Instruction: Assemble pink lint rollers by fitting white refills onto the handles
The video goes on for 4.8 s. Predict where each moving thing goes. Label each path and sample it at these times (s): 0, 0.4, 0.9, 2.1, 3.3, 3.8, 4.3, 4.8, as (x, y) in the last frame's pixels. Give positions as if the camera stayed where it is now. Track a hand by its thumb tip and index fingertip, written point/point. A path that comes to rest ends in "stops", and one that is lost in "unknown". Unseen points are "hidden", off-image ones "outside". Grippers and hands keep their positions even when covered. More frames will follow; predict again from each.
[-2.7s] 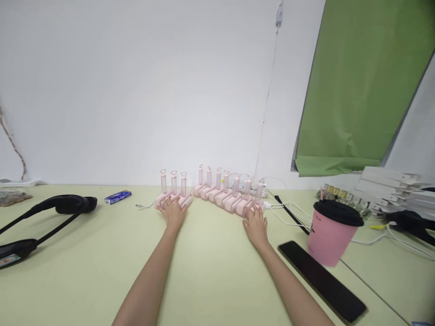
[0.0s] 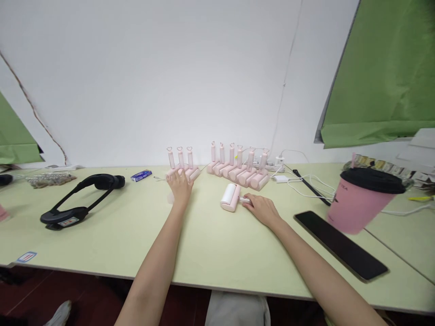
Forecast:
pink lint roller handle: (245, 201) (244, 202) (246, 201) (238, 204) (237, 192) (240, 199) (255, 199) (270, 199)
white lint refill roll: (228, 195) (226, 197) (230, 195) (203, 185) (201, 185) (202, 183) (207, 188) (245, 193)
left hand: (192, 179)/(185, 171) (239, 195)/(233, 190) (243, 195)/(236, 191) (219, 190)/(212, 175) (238, 202)/(234, 193) (209, 189)/(207, 177) (210, 192)/(208, 184) (244, 198)/(244, 186)
right hand: (245, 203)/(246, 199) (242, 203)/(245, 200) (249, 204)/(252, 209) (251, 202)/(243, 200) (259, 198)/(266, 197) (248, 201)/(241, 192) (253, 198)/(250, 187) (250, 191)/(247, 181)

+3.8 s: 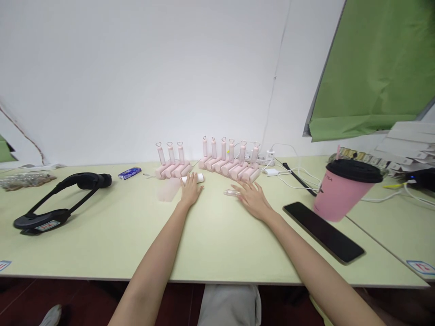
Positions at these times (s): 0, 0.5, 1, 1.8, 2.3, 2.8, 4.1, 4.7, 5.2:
pink lint roller handle: (232, 193) (244, 192) (259, 192) stops
white lint refill roll: (194, 178) (199, 183) (236, 187) (235, 192) (233, 193) (235, 199) (213, 193) (217, 191) (219, 191)
pink roller head frame: hidden hidden hidden hidden hidden (251, 184) (218, 183) stops
round pink end cap: hidden hidden hidden hidden hidden (243, 195) (228, 193) (231, 191) (234, 192)
left hand: (201, 184)/(199, 172) (202, 187)/(200, 179) (235, 192)/(236, 181) (235, 197)/(237, 185) (235, 199)/(237, 187) (235, 203)/(235, 188) (207, 200)/(205, 189) (209, 197)/(205, 188) (214, 199)/(209, 187)
right hand: (240, 194)/(233, 186) (245, 192)/(242, 181) (241, 185)/(239, 175) (241, 188)/(236, 180) (242, 188)/(236, 184) (254, 186)/(249, 177) (224, 195)/(223, 186) (232, 194)/(230, 187) (229, 197)/(225, 185)

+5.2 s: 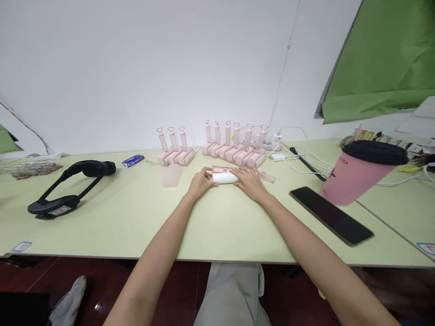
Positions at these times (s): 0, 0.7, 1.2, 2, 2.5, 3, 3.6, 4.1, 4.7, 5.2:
round pink end cap: (211, 177) (212, 177) (211, 178) (209, 177) (199, 180) (199, 180) hidden hidden hidden hidden
round pink end cap: (239, 178) (241, 178) (240, 179) (242, 179) (253, 179) stops
left hand: (219, 185)/(213, 174) (217, 183)/(213, 175) (218, 185)/(214, 174) (214, 182)/(210, 175) (198, 168)/(198, 171) (198, 169)/(199, 175) (201, 175)/(201, 180) stops
right hand: (234, 183)/(230, 171) (235, 182)/(232, 172) (236, 181)/(232, 172) (236, 182)/(232, 171) (263, 164)/(259, 156) (311, 212)/(330, 198) (302, 209)/(320, 205) (315, 207)/(310, 202) (323, 208)/(308, 207) (323, 207)/(311, 205)

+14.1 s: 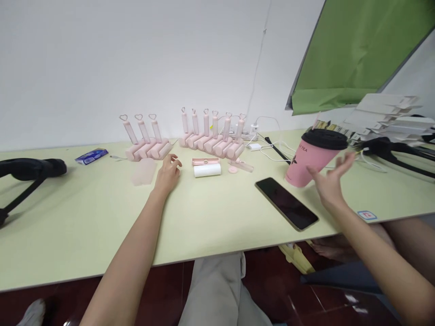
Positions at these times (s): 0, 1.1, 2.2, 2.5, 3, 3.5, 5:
left hand: (175, 169)/(182, 167) (176, 171)/(184, 169) (176, 172)/(184, 170) (177, 172)/(184, 170) (179, 171)/(184, 171) (180, 171)/(184, 170) (221, 177)/(223, 161)
right hand: (304, 169)/(349, 151) (297, 197)/(281, 190) (298, 195)/(287, 195) (309, 201)/(295, 203) (313, 205)/(297, 211) (303, 203)/(288, 194) (231, 172)/(232, 169)

